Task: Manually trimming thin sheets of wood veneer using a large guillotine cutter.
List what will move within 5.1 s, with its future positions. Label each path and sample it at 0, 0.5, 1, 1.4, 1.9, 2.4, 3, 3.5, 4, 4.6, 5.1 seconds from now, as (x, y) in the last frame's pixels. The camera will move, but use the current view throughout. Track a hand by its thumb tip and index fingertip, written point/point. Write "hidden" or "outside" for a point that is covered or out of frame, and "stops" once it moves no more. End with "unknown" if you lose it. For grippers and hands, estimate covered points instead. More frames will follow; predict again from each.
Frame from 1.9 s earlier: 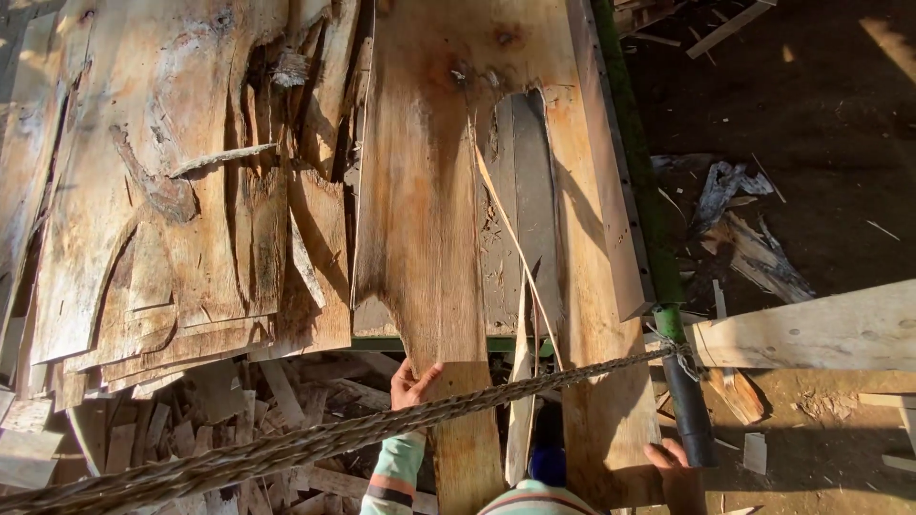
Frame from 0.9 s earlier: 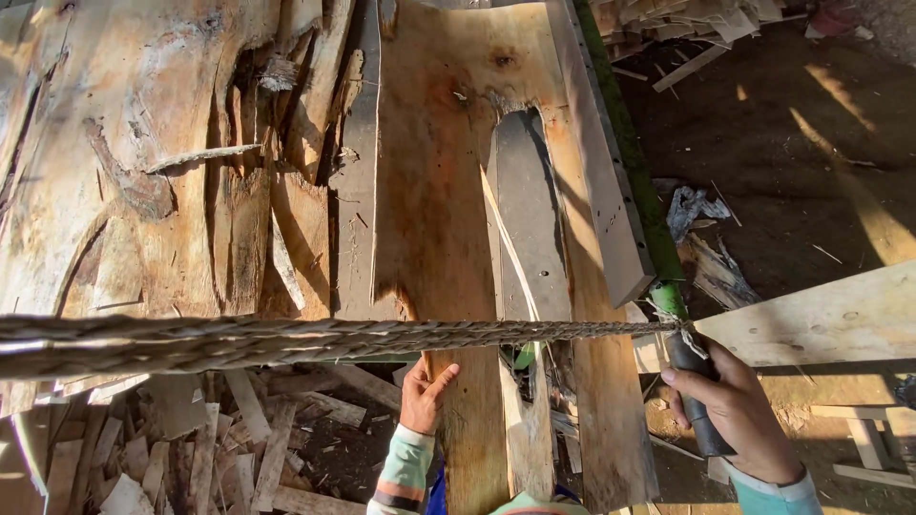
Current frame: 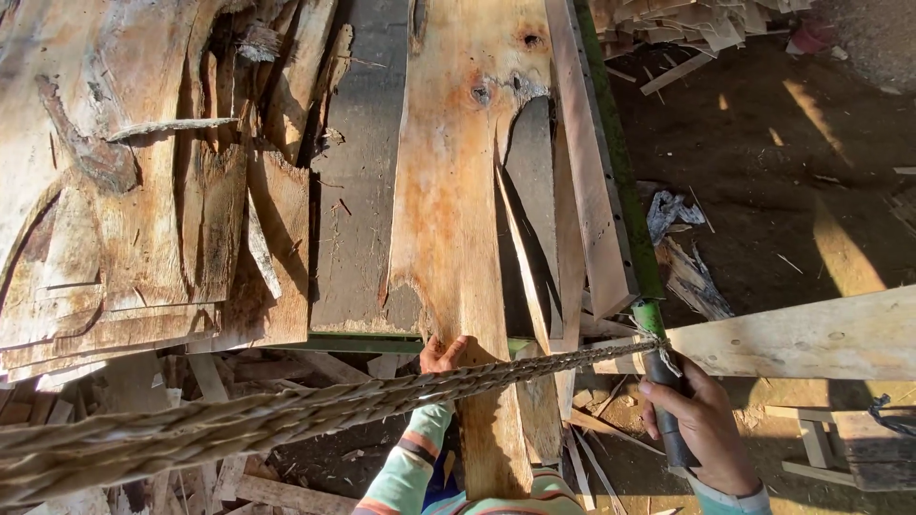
knotty wood veneer sheet: (452, 222) (449, 221) (445, 219) (450, 220) (454, 209) (453, 230) (447, 233) (437, 226) (440, 212) (478, 231) (489, 239)
guillotine blade arm with green and black handle: (625, 236) (616, 229) (624, 231) (591, 238) (627, 245) (648, 261) stops
left hand: (463, 339)/(443, 333) (461, 338)/(445, 330) (457, 346)/(450, 339) (462, 337)/(451, 332) (458, 308)/(458, 306) (450, 313)/(441, 307) (439, 314)/(442, 309) (428, 320)/(430, 313) (434, 306)/(435, 300) (487, 336)/(477, 324) (476, 365)/(493, 378)
right hand: (647, 385)/(643, 377) (641, 386)/(640, 373) (645, 385)/(648, 372) (596, 389)/(626, 380) (636, 390)/(638, 385) (586, 403)/(609, 378) (600, 410)/(613, 397) (599, 422)/(593, 422) (593, 411)/(595, 396) (587, 432)/(584, 399) (604, 477)/(596, 445)

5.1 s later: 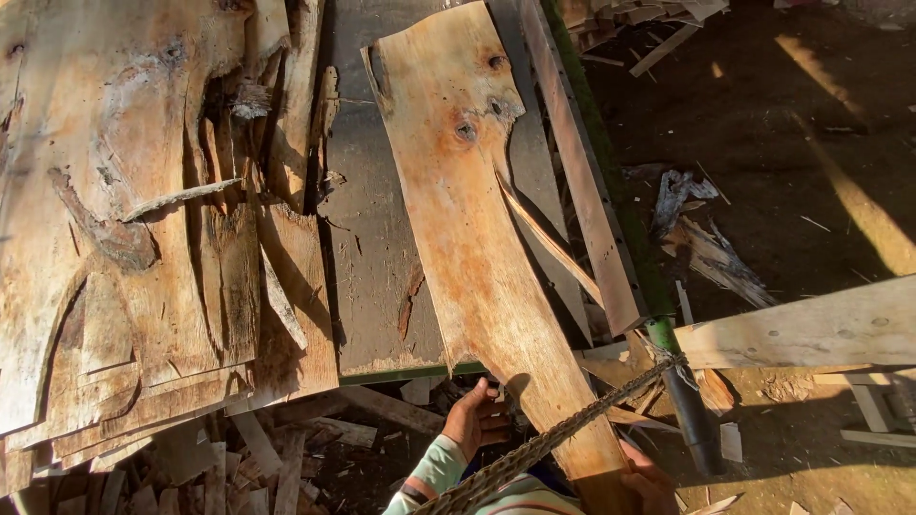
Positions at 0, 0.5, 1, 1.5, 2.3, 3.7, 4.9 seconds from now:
knotty wood veneer sheet: (479, 250) (460, 234) (452, 238) (452, 230) (455, 235) (520, 253) (501, 349)
guillotine blade arm with green and black handle: (627, 243) (615, 243) (606, 238) (611, 240) (606, 253) (662, 264) (662, 264)
left hand: (480, 380)/(500, 390) (485, 336)/(480, 332) (472, 341)/(472, 330) (476, 327)/(476, 313) (478, 318)/(475, 320) (447, 231)/(440, 226) (432, 392)/(427, 373)
right hand: (624, 476)/(612, 443) (671, 415)/(640, 398) (649, 395)/(658, 383) (664, 389)/(674, 377) (646, 390)/(651, 393) (677, 418)/(698, 397) (624, 328)/(614, 331)

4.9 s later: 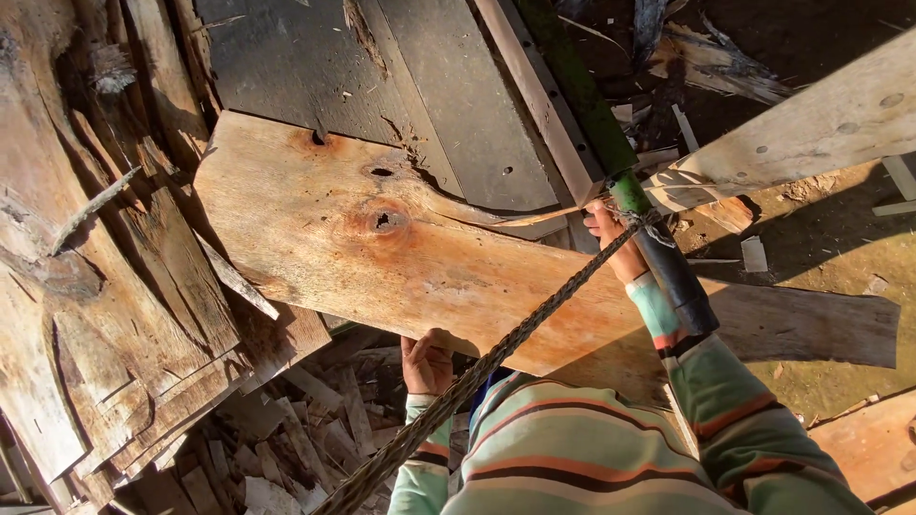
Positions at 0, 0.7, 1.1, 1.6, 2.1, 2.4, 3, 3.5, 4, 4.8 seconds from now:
knotty wood veneer sheet: (479, 272) (495, 258) (518, 262) (524, 274) (527, 280) (509, 283) (485, 296) (476, 302) (470, 330) (398, 299)
guillotine blade arm with green and black handle: (594, 143) (594, 143) (594, 143) (594, 143) (594, 143) (569, 142) (572, 126) (566, 114) (542, 136) (554, 126)
left hand: (425, 335)/(415, 318) (471, 317)/(480, 317) (497, 328)/(509, 329) (519, 346)/(530, 345) (441, 341)/(450, 339) (443, 344)/(441, 337) (471, 364)/(465, 351) (480, 372)/(483, 359) (400, 404)/(406, 394) (402, 400)/(403, 384)
right hand: (600, 208)/(592, 212) (594, 211)/(597, 197) (632, 278)/(648, 252) (762, 315)/(798, 309) (746, 280)/(741, 275) (637, 291)/(644, 268) (642, 278)/(660, 265) (632, 274)/(653, 251) (579, 325)/(598, 295) (262, 272)/(272, 277)

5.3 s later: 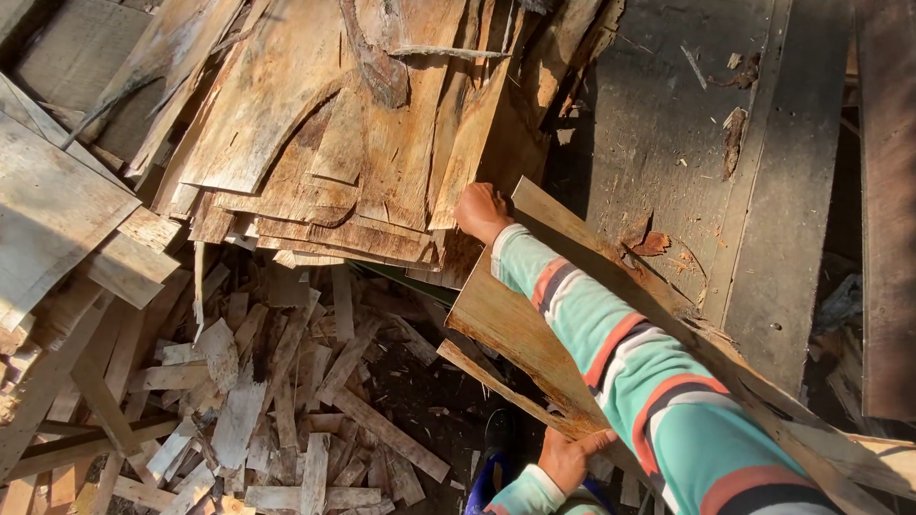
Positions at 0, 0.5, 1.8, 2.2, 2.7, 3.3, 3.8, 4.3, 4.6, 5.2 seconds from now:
knotty wood veneer sheet: (580, 343) (608, 282) (664, 380) (703, 351) (709, 387) (722, 389) (732, 392) (715, 398) (676, 362) (620, 300)
guillotine blade arm with green and black handle: (892, 229) (892, 229) (892, 229) (892, 229) (892, 229) outside outside outside outside outside
left hand: (610, 434)/(605, 421) (586, 380)/(586, 374) (558, 370)/(573, 368) (602, 338)/(618, 336) (607, 372)/(617, 371) (635, 408)/(647, 409) (655, 409)/(661, 408) (633, 411)/(637, 404) (621, 404)/(624, 400) (552, 289)/(567, 298)
right hand: (460, 211)/(471, 216) (655, 188)/(661, 151) (846, 428)/(831, 422) (895, 396)/(895, 390) outside outside outside (822, 504)/(836, 501) outside (717, 475)/(720, 451)

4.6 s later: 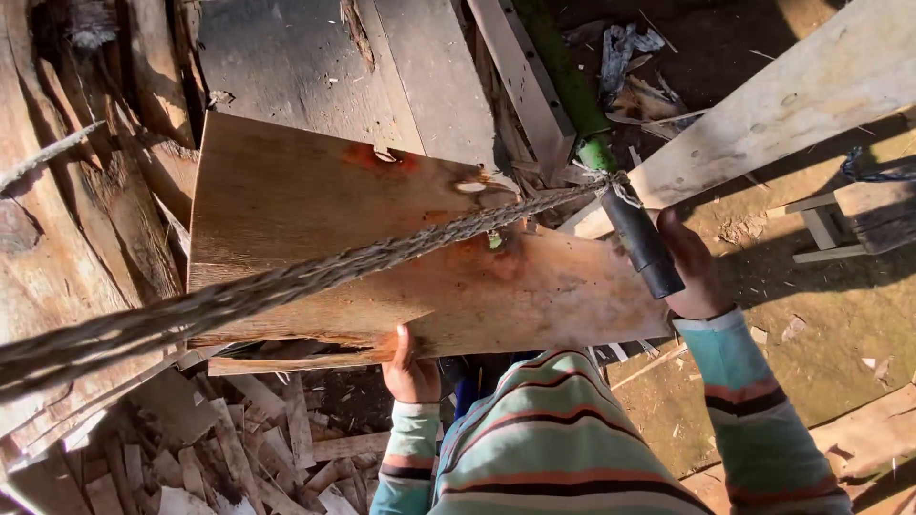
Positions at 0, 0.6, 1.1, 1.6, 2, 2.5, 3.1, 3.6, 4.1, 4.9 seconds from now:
knotty wood veneer sheet: (422, 257) (344, 244) (349, 185) (355, 131) (330, 126) (336, 118) (406, 107) (424, 118) (445, 89) (439, 82)
guillotine blade arm with green and black handle: (572, 114) (518, 105) (518, 105) (518, 105) (518, 105) (518, 105) (518, 105) (502, 69) (508, 40) (504, 72)
left hand: (396, 328)/(404, 320) (231, 299)/(253, 295) (336, 268)/(361, 264) (370, 267)/(380, 263) (390, 257)/(414, 252) (391, 173)/(363, 154) (433, 298)/(428, 276) (426, 282)/(432, 265) (453, 244)/(449, 224) (452, 222)/(445, 206)
right hand: (634, 234)/(622, 240) (554, 302)/(552, 280) (432, 196)/(431, 169) (467, 334)/(489, 275) (472, 333)/(474, 282) (471, 336)/(465, 297) (478, 334)/(477, 306) (620, 229)/(606, 229) (616, 229)/(623, 219) (577, 260)/(599, 233)

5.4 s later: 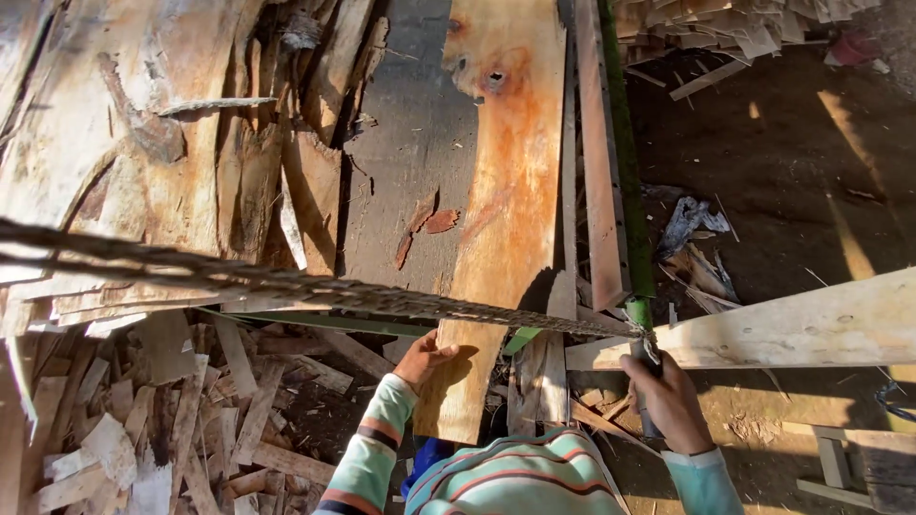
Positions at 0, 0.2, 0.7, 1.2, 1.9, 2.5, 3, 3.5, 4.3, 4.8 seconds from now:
knotty wood veneer sheet: (508, 215) (512, 223) (516, 236) (528, 243) (517, 232) (525, 211) (494, 176) (308, 171) hidden hidden
guillotine blade arm with green and black handle: (620, 222) (617, 242) stops
left hand: (454, 347)/(454, 329) (458, 340)/(468, 334) (469, 275)/(482, 284) (489, 247)/(496, 247) (471, 284)/(488, 298) (486, 257)/(497, 255) (494, 283)/(482, 256) (258, 312)/(256, 291) (127, 511)/(132, 513) (309, 388)/(313, 364)
right hand: (622, 366)/(631, 374) (622, 375)/(593, 366) (501, 394)/(504, 362) (510, 429)/(518, 390) (503, 423)/(500, 384) (522, 436)/(522, 401) unknown

